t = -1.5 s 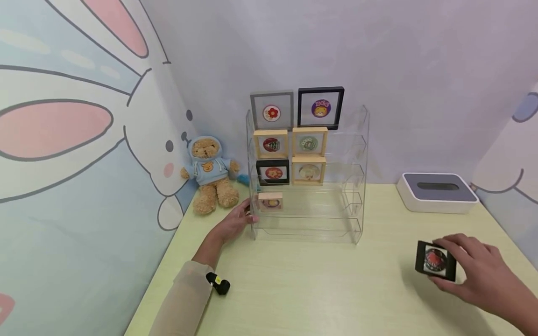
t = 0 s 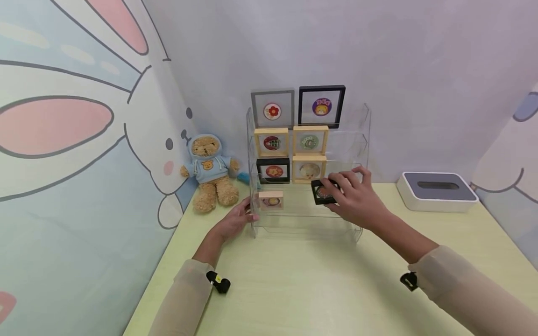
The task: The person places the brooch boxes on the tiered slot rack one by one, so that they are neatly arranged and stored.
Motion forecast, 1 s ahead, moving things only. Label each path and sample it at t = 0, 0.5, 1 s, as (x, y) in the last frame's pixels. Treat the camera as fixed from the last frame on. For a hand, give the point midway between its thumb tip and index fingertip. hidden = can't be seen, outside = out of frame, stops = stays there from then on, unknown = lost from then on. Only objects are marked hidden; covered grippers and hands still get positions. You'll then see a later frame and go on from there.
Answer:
small black brooch box with red brooch: (324, 191) (301, 195) (300, 200)
right hand: (326, 194) (303, 199) (302, 203)

